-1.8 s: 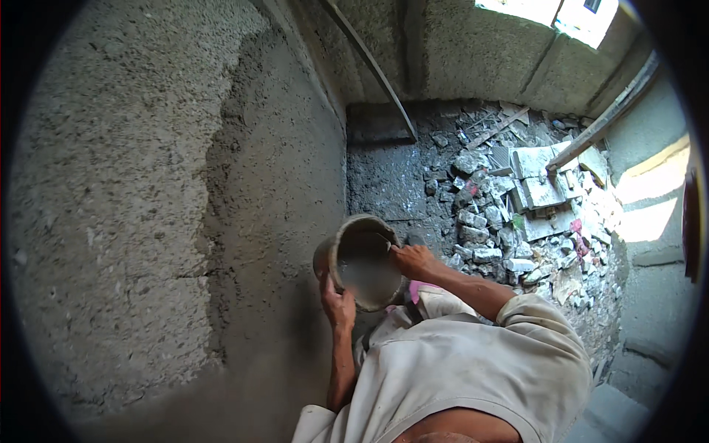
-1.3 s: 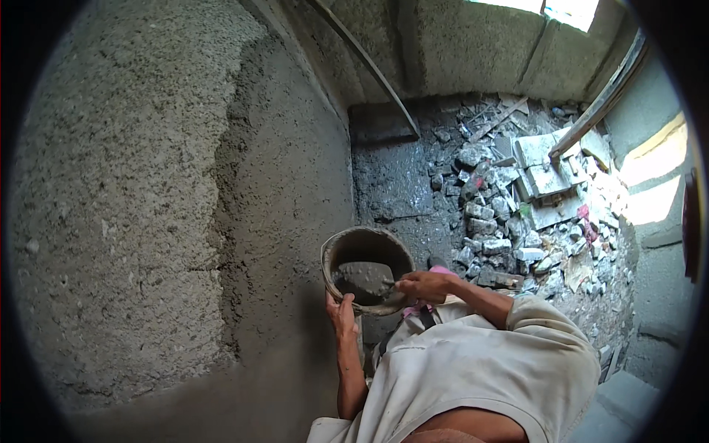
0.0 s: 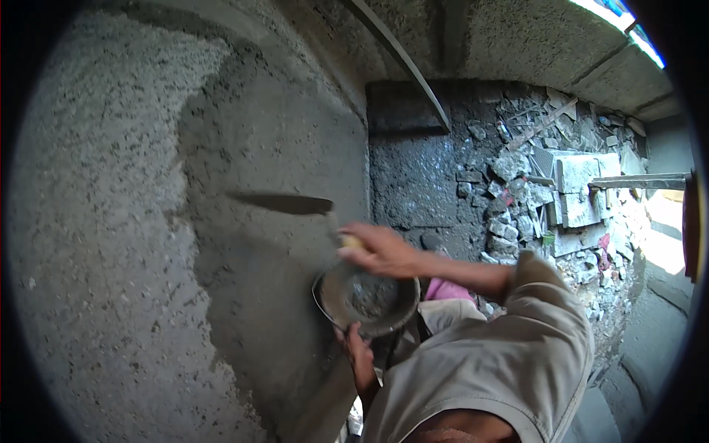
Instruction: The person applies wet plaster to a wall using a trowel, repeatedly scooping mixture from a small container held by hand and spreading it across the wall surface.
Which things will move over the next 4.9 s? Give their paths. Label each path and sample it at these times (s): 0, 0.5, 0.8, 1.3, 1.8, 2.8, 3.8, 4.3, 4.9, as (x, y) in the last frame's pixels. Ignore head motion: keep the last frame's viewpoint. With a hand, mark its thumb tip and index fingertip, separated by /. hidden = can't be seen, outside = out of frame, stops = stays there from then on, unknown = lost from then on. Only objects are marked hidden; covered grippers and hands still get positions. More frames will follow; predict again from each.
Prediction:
small plaster bucket: (367, 297) (375, 308) (393, 343) (382, 353) (366, 363) (368, 375) (363, 355) (361, 385) (365, 378)
steel trowel with wooden handle: (305, 210) (401, 292) (392, 349) (474, 302) (209, 419) (389, 349) (397, 365) (322, 335) (390, 376)
left hand: (358, 324)/(337, 323) (361, 331)/(343, 312) (372, 354)/(360, 336) (370, 377)/(351, 367) (358, 392)/(341, 385) (349, 382)/(337, 368) (349, 375)/(332, 359) (350, 399)/(333, 386) (350, 395)/(333, 381)
right hand: (345, 254)/(341, 232) (416, 305)/(421, 296) (410, 358)/(409, 353) (466, 342)/(464, 333) outside/(237, 427) (408, 373)/(409, 364) (412, 386)/(405, 382) (318, 361)/(328, 349) (404, 390)/(404, 379)

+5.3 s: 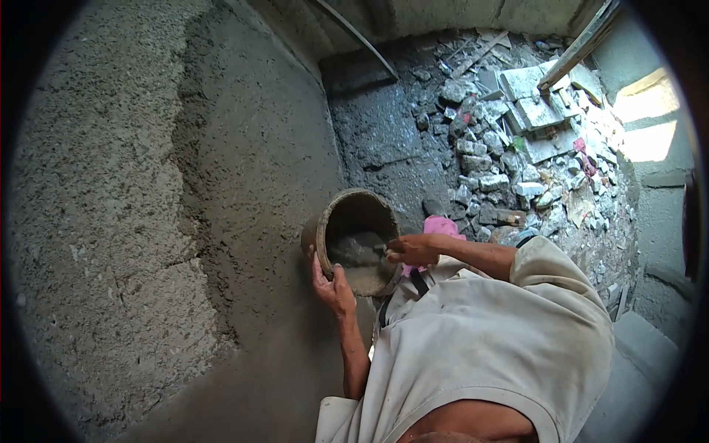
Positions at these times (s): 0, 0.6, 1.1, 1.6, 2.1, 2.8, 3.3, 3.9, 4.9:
small plaster bucket: (354, 243) (337, 181) (347, 187) (354, 189) (341, 164) (384, 233) (445, 224) (496, 197) (490, 230)
steel trowel with wooden handle: (368, 249) (352, 170) (396, 41) (247, 63) (341, 152) (382, 212) (440, 244) (492, 209) (483, 244)
left hand: (335, 266)/(316, 248) (316, 201)/(295, 194) (338, 199)/(327, 204) (332, 200)/(321, 206) (325, 181)/(313, 176) (347, 233)/(347, 232) (385, 296)/(378, 286) (393, 322)/(390, 329) (393, 323)/(383, 308)
right hand: (391, 258)/(396, 253) (380, 178)/(379, 191) (375, 57)/(382, 60) (262, 48)/(264, 50) (362, 164)/(352, 150) (378, 214)/(372, 211) (446, 246)/(445, 240) (509, 212)/(509, 208) (493, 224)/(489, 212)

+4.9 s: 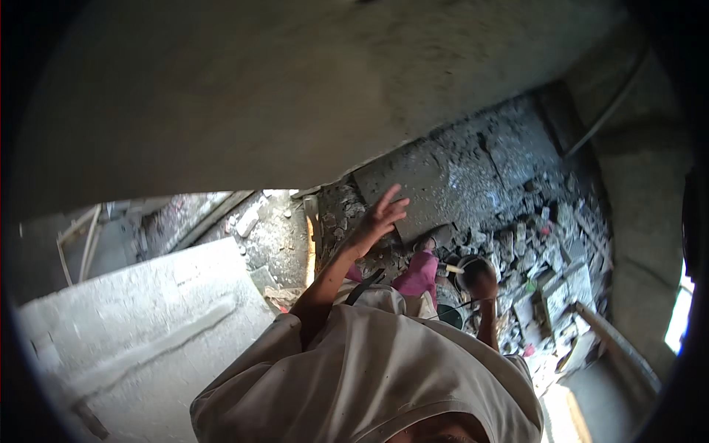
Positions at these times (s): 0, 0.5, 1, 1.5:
long wooden plastering float: hidden (314, 221) (314, 221) (314, 244)
left hand: (399, 204)/(397, 187) (287, 316)/(282, 312) (343, 306)/(333, 312) (326, 325)/(327, 329)
right hand: (485, 275)/(490, 268) (371, 260)/(378, 243) (310, 228)/(301, 228) (315, 235)/(314, 230)

